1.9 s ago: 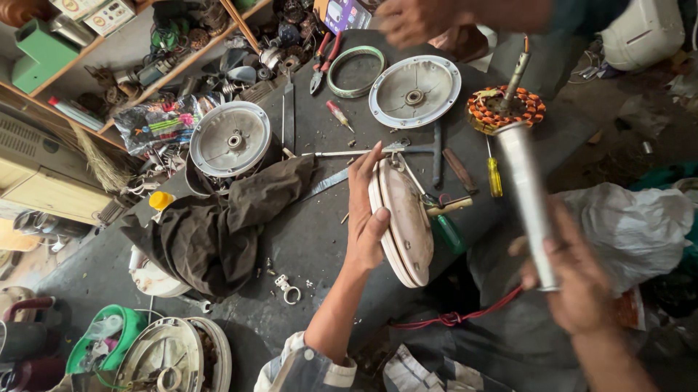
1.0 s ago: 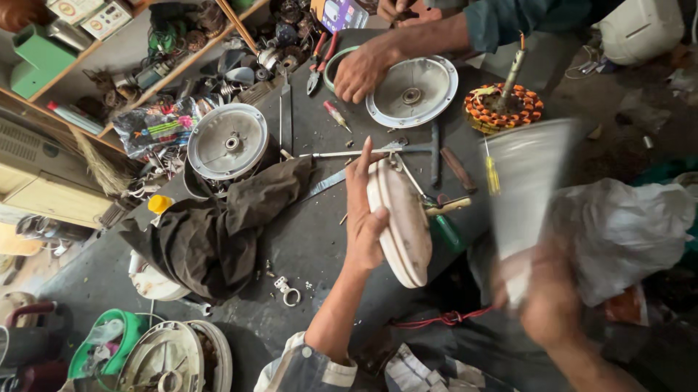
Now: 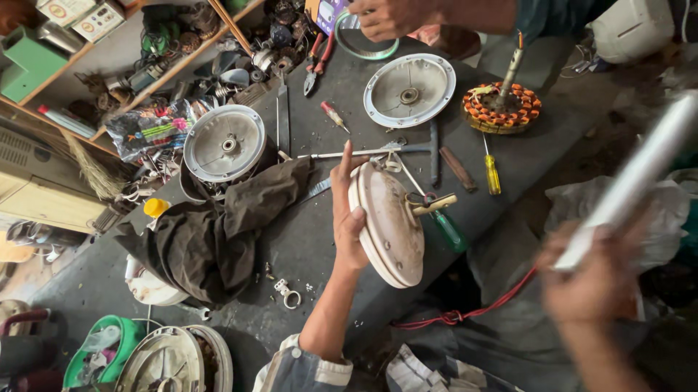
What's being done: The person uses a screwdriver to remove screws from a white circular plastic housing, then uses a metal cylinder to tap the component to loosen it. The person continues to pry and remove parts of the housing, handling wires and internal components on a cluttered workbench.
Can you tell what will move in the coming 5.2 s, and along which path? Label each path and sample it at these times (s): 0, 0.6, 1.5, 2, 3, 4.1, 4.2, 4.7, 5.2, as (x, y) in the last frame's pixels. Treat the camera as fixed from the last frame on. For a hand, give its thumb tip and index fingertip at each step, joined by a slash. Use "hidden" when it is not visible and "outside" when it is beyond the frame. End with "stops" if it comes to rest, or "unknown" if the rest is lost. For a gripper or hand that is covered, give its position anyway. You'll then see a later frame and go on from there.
white circular fan motor housing: (388, 224) (392, 220) (388, 223) (391, 226) (388, 225) (358, 222) stops
shiny metal cylinder: (629, 183) (516, 206) (628, 167) (656, 173) (633, 166) (400, 152) (402, 152) (403, 158) (403, 158)
large green-handled screwdriver: (430, 205) (430, 205) (430, 205) (430, 205) (430, 205) (430, 205) (430, 205) (430, 205) (453, 241)
left hand: (361, 211)/(347, 146) (377, 208)/(356, 138) (368, 207)/(352, 140) (370, 210)/(355, 144) (361, 210)/(349, 144) (299, 200)/(305, 164) (299, 197)/(305, 165) (302, 195)/(308, 164) (295, 197)/(304, 164)
right hand: (587, 232)/(613, 189) (514, 250)/(531, 196) (609, 220)/(633, 170) (632, 220)/(661, 173) (604, 217)/(643, 164) (419, 180)/(414, 148) (421, 181)/(416, 150) (440, 233)/(439, 198) (477, 274)/(471, 235)

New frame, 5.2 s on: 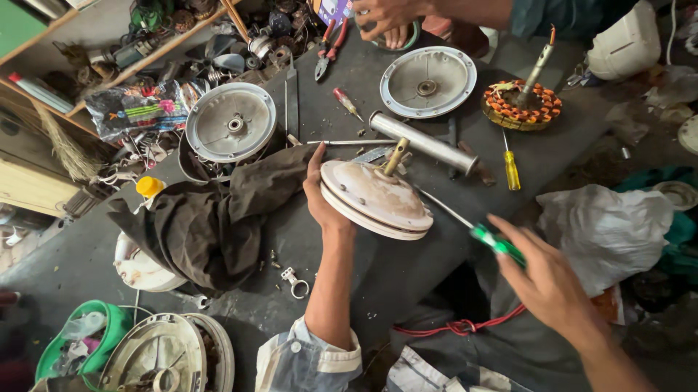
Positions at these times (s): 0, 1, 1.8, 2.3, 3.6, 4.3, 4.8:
white circular fan motor housing: (376, 199) (375, 197) (376, 205) (383, 209) (368, 223) (363, 225) (363, 227)
large green-handled screwdriver: (471, 226) (505, 288) (511, 292) (505, 305) (520, 280) (490, 280) (494, 275)
left hand: (314, 174)/(323, 142) (316, 170)/(327, 140) (312, 177)/(323, 146) (324, 180)/(330, 145) (376, 205)/(346, 157) (372, 212)/(366, 160) (372, 215)/(365, 159)
right hand: (502, 255)/(496, 217) (533, 317)/(528, 282) (534, 316)/(532, 291) (526, 325)/(518, 297) (534, 304)/(531, 280) (507, 301)/(505, 270) (515, 293)/(508, 264)

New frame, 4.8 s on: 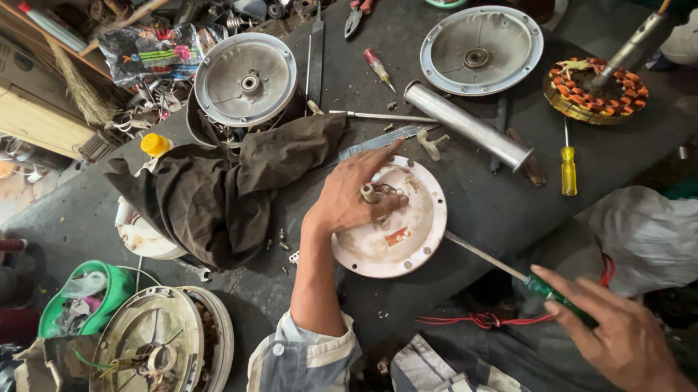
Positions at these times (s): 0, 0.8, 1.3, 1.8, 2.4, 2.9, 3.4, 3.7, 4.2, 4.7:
white circular fan motor housing: (388, 217) (402, 208) (403, 207) (408, 208) (406, 212) stops
large green-handled screwdriver: (525, 279) (538, 299) (535, 304) (531, 306) (520, 296) (531, 291) (529, 295) (561, 278) (547, 270) (542, 268)
left hand: (400, 204)/(399, 138) (415, 183)/(381, 127) (411, 181)/(374, 133) (417, 176)/(374, 133) (409, 182)/(369, 134) (415, 187)/(370, 131) (409, 180)/(376, 130) (415, 187)/(389, 129) (417, 197)/(404, 126) (419, 197)/(402, 126)
right hand: (550, 307)/(545, 273) (557, 326)/(557, 295) (554, 332)/(554, 302) (552, 323)/(548, 302) (530, 300)/(508, 272) (524, 284)/(498, 262) (543, 301)/(532, 272) (579, 307)/(580, 274) (568, 295)/(562, 264) (554, 290)/(547, 259)

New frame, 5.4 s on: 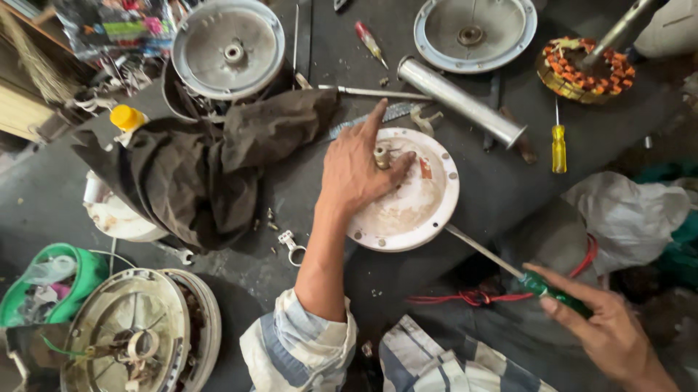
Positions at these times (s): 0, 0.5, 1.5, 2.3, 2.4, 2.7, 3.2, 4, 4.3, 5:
white circular fan motor housing: (399, 189) (406, 191) (407, 197) (375, 123) (377, 131) (378, 144) (358, 141) (368, 137) (380, 139) (373, 143)
large green-handled screwdriver: (519, 274) (542, 267) (465, 171) (432, 45) (428, 49) (440, 80) (503, 227) (487, 231) (493, 227) (498, 233)
left hand: (409, 161)/(380, 101) (420, 155)/(361, 108) (367, 128)/(344, 117) (342, 102)/(320, 84) (334, 98)/(318, 88) (323, 100)/(316, 88) (305, 109)/(299, 73) (323, 106)/(311, 58) (338, 110)/(324, 59) (355, 115)/(336, 65)
right hand: (540, 301)/(536, 275) (556, 297)/(559, 264) (449, 228)/(458, 187) (423, 97)/(421, 63) (427, 103)/(420, 71) (446, 126)/(437, 101) (523, 259)/(530, 226) (510, 267)/(510, 229) (514, 251)/(511, 224) (522, 261)/(517, 233)

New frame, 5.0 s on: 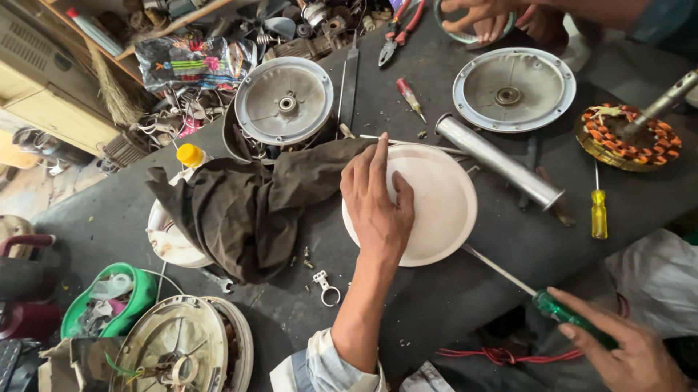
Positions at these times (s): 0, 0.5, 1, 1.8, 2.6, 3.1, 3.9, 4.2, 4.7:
white circular fan motor housing: (411, 205) (416, 204) (429, 199) (382, 209) (383, 208) (381, 206) (377, 211) (378, 212) (309, 221)
large green-handled screwdriver: (534, 294) (579, 260) (382, 197) (315, 223) (308, 234) (328, 234) (327, 234) (309, 218) (303, 224)
left hand: (396, 176)/(381, 134) (407, 174)/(371, 135) (378, 173)/(393, 158) (333, 215)/(332, 198) (331, 221)/(326, 224) (347, 215)/(346, 226) (346, 207)/(346, 187) (329, 198)/(328, 183) (338, 204)/(336, 202)
right hand: (561, 328)/(556, 296) (623, 299)/(614, 262) (403, 262)/(399, 215) (429, 216)/(444, 169) (444, 213)/(470, 165) (449, 207)/(476, 162) (442, 215)/(468, 166) (442, 219)/(472, 168) (378, 218)/(365, 186)

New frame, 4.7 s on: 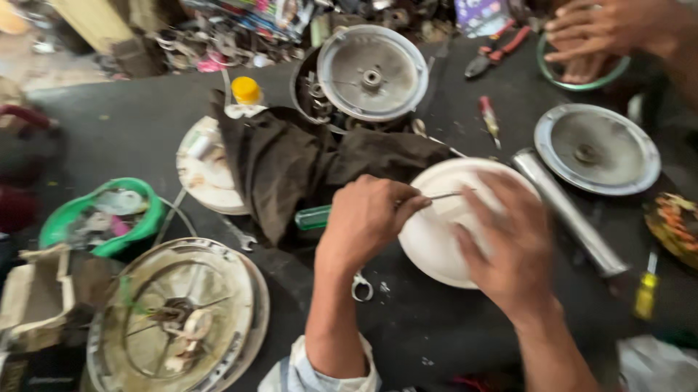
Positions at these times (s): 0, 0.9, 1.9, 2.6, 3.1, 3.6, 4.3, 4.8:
white circular fan motor housing: (469, 223) (468, 228) (468, 228) (468, 228) (504, 214) (505, 217) (496, 231) (500, 232)
large green-handled screwdriver: (377, 207) (366, 242) (367, 239) (528, 101) (547, 95) (477, 115) (463, 173) (416, 150)
left hand: (430, 202)/(421, 198) (389, 190)/(371, 181) (366, 165)/(351, 157) (462, 191)/(433, 115) (487, 227)/(467, 155) (486, 232)/(467, 141) (481, 165)/(488, 155) (437, 162)/(445, 160)
right hand: (460, 232)/(468, 195) (426, 209)/(444, 163) (375, 246)/(391, 239) (521, 118)/(512, 121) (534, 104)/(539, 90) (476, 132)/(489, 118) (493, 176)/(499, 161) (527, 205)/(542, 168)

